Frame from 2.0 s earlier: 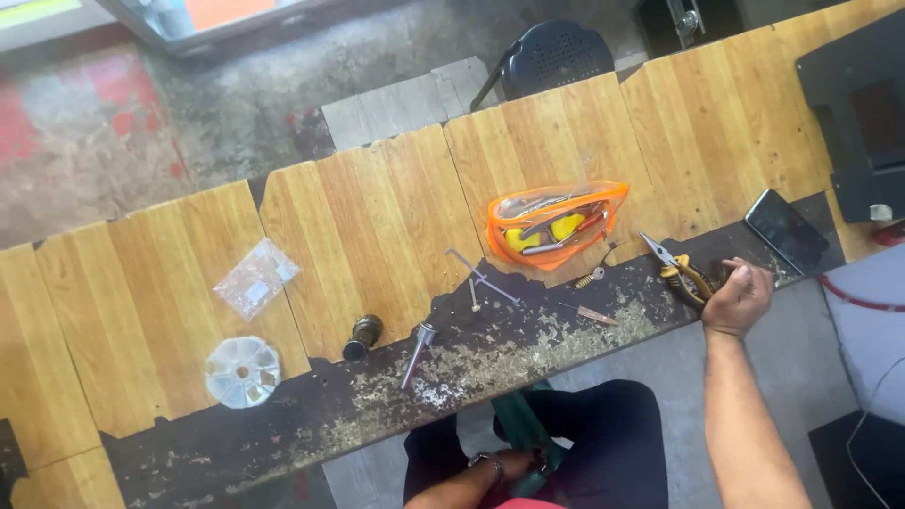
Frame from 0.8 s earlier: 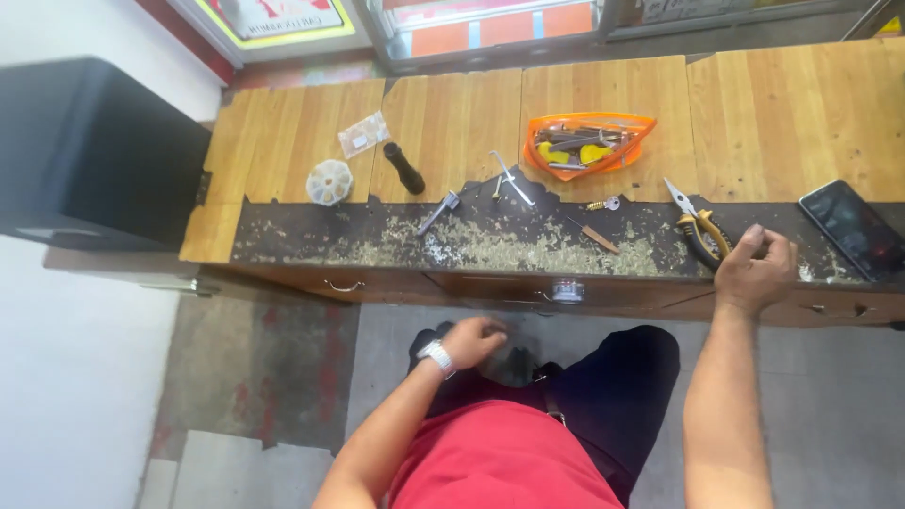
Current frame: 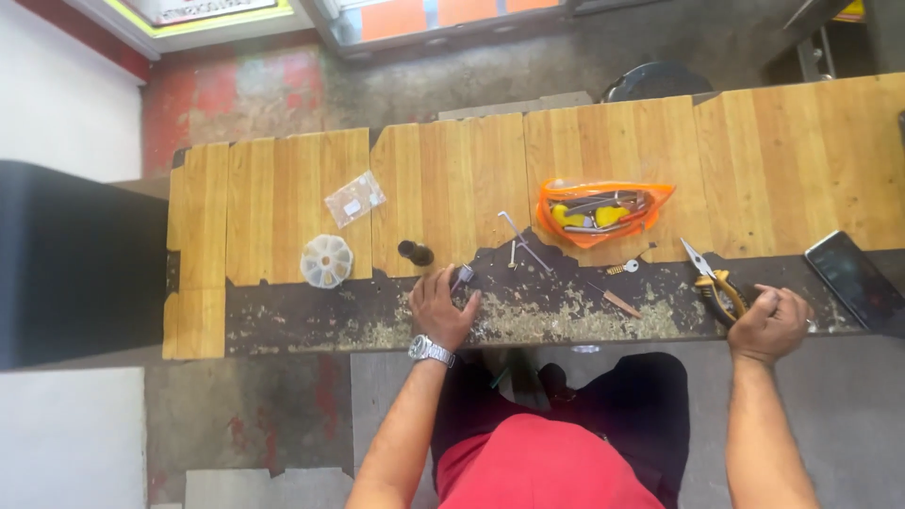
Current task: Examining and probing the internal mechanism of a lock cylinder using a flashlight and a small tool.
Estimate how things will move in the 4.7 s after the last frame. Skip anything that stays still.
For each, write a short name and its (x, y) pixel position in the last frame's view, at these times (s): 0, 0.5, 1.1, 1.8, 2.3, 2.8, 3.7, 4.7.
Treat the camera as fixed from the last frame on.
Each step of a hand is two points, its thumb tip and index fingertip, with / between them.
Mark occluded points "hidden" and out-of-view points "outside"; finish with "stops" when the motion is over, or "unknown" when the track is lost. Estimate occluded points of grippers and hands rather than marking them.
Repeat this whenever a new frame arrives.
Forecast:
silver lock cylinder with long shaft: (461, 279) (511, 326) (508, 346) (512, 385) outside outside outside outside
black flashlight: (416, 253) (416, 253) (416, 253) (416, 253) (416, 253) (416, 253) (416, 253) (494, 293)
left hand: (478, 292)/(452, 264) (488, 297)/(460, 270) (492, 292)/(456, 272) (493, 319)/(482, 304) (549, 421)/(551, 402) (561, 412)/(571, 396) (483, 394)/(471, 378) (493, 432)/(483, 414)
right hand: (775, 291)/(760, 282) (800, 304)/(779, 293) (786, 292)/(770, 285) (663, 350)/(661, 345) (574, 409)/(570, 389) (565, 403)/(567, 376) (457, 315)/(462, 280) (493, 311)/(478, 297)

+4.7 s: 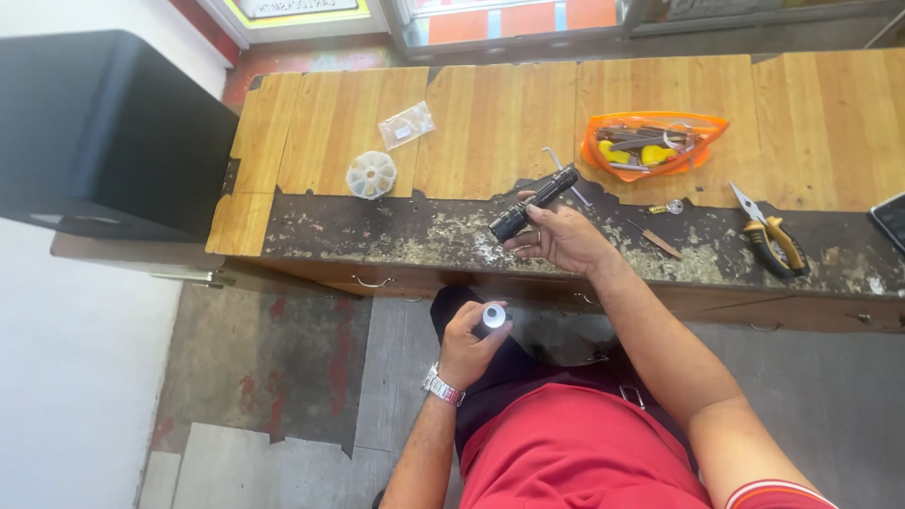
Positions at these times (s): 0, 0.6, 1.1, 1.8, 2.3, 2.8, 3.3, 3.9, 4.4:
silver lock cylinder with long shaft: (491, 318) (511, 317) (508, 319) (512, 305) (509, 305) (482, 278) (479, 276) (478, 275) (485, 277)
black flashlight: (534, 204) (563, 224) (571, 223) (625, 274) (656, 344) (695, 421) (708, 429) (717, 433) (717, 412)
left hand: (511, 323)/(504, 305) (531, 324)/(527, 303) (528, 326)/(526, 305) (523, 307)/(517, 287) (522, 306)/(512, 295) (485, 280)/(487, 264) (480, 280)/(484, 262) (478, 276)/(483, 260) (485, 280)/(492, 259)
right hand: (531, 207)/(518, 198) (569, 227)/(551, 226) (584, 224)/(566, 199) (596, 308)/(614, 238) (608, 356)/(649, 316) (642, 416)/(697, 397) (644, 415)/(704, 408) (648, 420)/(723, 416) (659, 403)/(722, 388)

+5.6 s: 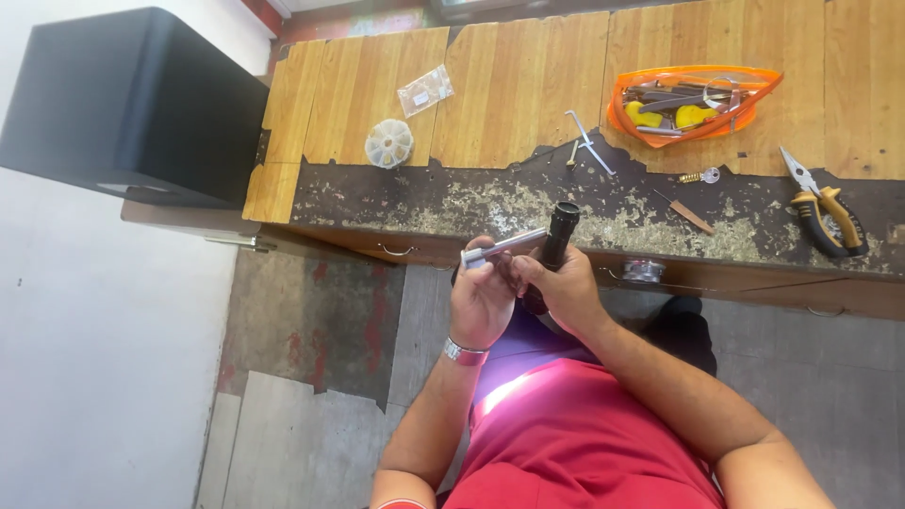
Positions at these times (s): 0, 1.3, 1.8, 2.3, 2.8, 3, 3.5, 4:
silver lock cylinder with long shaft: (498, 249) (495, 260) (497, 259) (477, 261) (480, 260) (482, 259) (483, 256) (537, 281)
black flashlight: (554, 252) (552, 282) (575, 262) (559, 266) (564, 271) (567, 267) (565, 257) (560, 244)
left hand: (490, 265)/(488, 239) (446, 245)/(507, 225) (454, 254)/(502, 229) (438, 249)/(488, 237) (443, 247)/(492, 236) (443, 246)/(493, 237) (461, 246)/(499, 233) (561, 268)/(560, 245)
right hand: (515, 257)/(517, 258) (507, 287)/(516, 257) (527, 263)/(532, 236) (520, 267)/(523, 251) (528, 264)/(529, 251) (530, 260)/(530, 250) (532, 256)/(530, 244) (541, 228)/(531, 232)

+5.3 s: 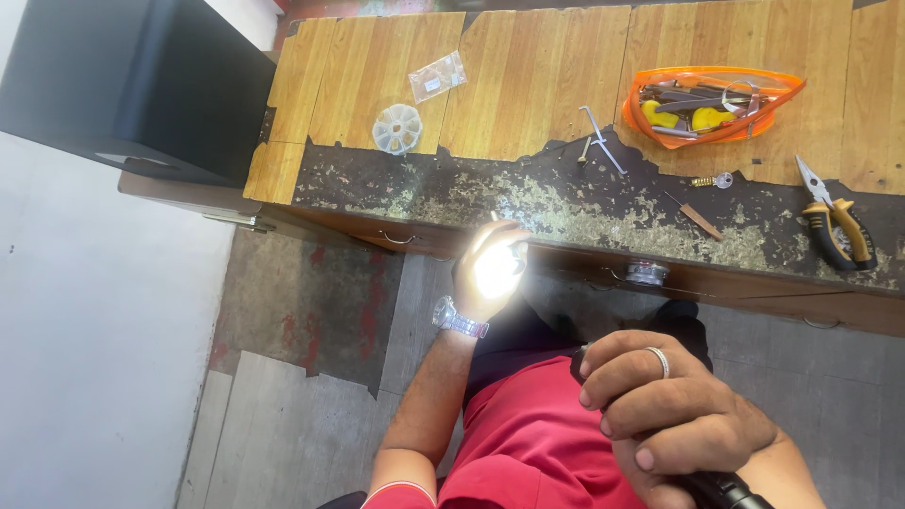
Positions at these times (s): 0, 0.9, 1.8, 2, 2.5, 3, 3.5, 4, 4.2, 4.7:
silver lock cylinder with long shaft: (509, 260) (507, 261) (506, 269) (505, 267) (514, 261) (525, 252) (527, 250) (530, 252) (534, 254) (516, 249)
black flashlight: (679, 452) (675, 452) (678, 451) (674, 455) (688, 463) (678, 478) (676, 478) (678, 474) (683, 469) (722, 347)
left hand: (521, 245)/(527, 235) (518, 247)/(523, 235) (506, 260)/(521, 252) (508, 262)/(523, 253) (517, 254)/(532, 248) (528, 247)/(544, 237) (532, 245)/(548, 237) (537, 242)/(551, 238) (539, 246)/(552, 240) (525, 240)/(537, 235)
right hand: (683, 507)/(653, 456) outside/(646, 461) (657, 499)/(637, 449) outside/(643, 459) outside/(666, 474) outside/(676, 491) (678, 503)/(683, 492) outside/(686, 491) outside/(676, 477) (728, 351)/(697, 347)

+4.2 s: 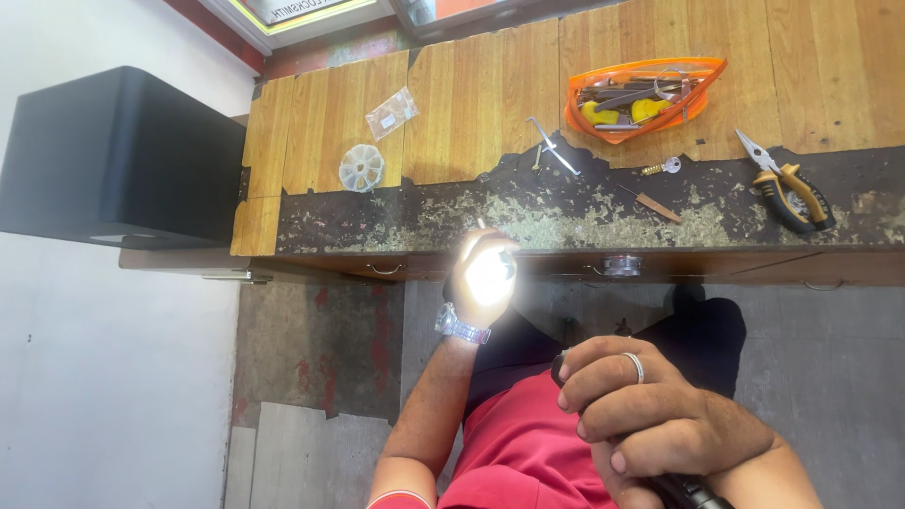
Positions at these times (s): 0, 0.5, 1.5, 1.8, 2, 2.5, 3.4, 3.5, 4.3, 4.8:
silver lock cylinder with long shaft: (501, 263) (484, 261) (520, 305) (526, 325) (530, 328) (528, 327) (488, 302) (481, 297) (429, 291) (398, 273)
black flashlight: (648, 452) (681, 326) (546, 473) (558, 484) (566, 492) outside stops
left hand: (505, 254)/(515, 246) (492, 251)/(500, 244) (524, 303)/(537, 288) (533, 316)/(545, 306) (534, 321)/(548, 309) (533, 320)/(546, 309) (500, 288)/(500, 281) (488, 286)/(488, 277) (435, 273)/(431, 267) (410, 244)/(402, 241)
right hand: outside/(622, 461) (661, 329)/(641, 330) outside outside outside (632, 336)/(609, 330) (556, 189)/(556, 178) (539, 172)/(535, 164) (503, 158)/(522, 161) (499, 164)/(507, 160)

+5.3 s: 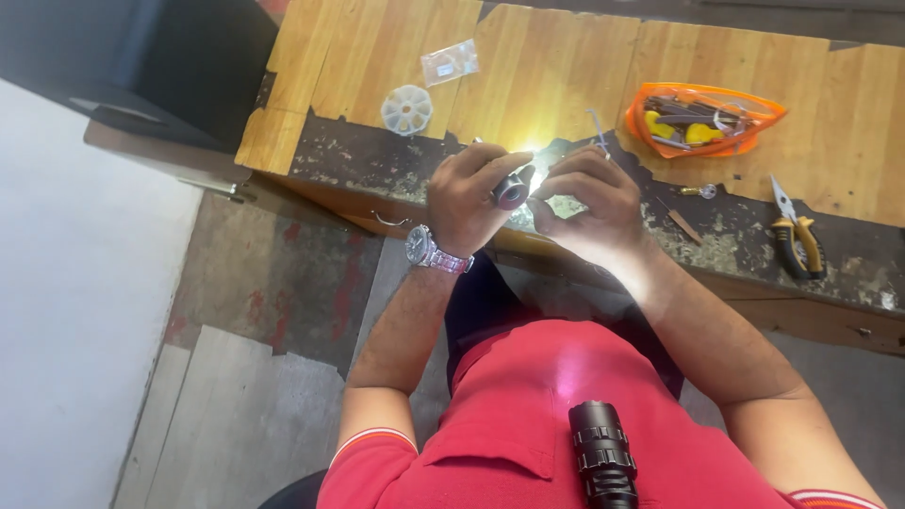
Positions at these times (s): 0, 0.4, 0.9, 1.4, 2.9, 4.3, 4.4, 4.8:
silver lock cylinder with long shaft: (512, 189) (561, 172) (515, 210) (526, 213) (587, 205) (556, 193) stops
small thin probing tool: hidden (592, 166) (602, 221) (612, 221) (666, 234) (644, 222) stops
left hand: (528, 170)/(530, 157) (585, 163)/(591, 144) (528, 197)/(531, 190) (539, 204)/(540, 197) (590, 216)/(592, 201) (593, 197)/(591, 191) stops
right hand: (535, 190)/(540, 196) (579, 177)/(582, 186) (591, 219)/(597, 218) (606, 221)/(614, 217) (658, 240)/(661, 233) (635, 223)/(633, 215) stops

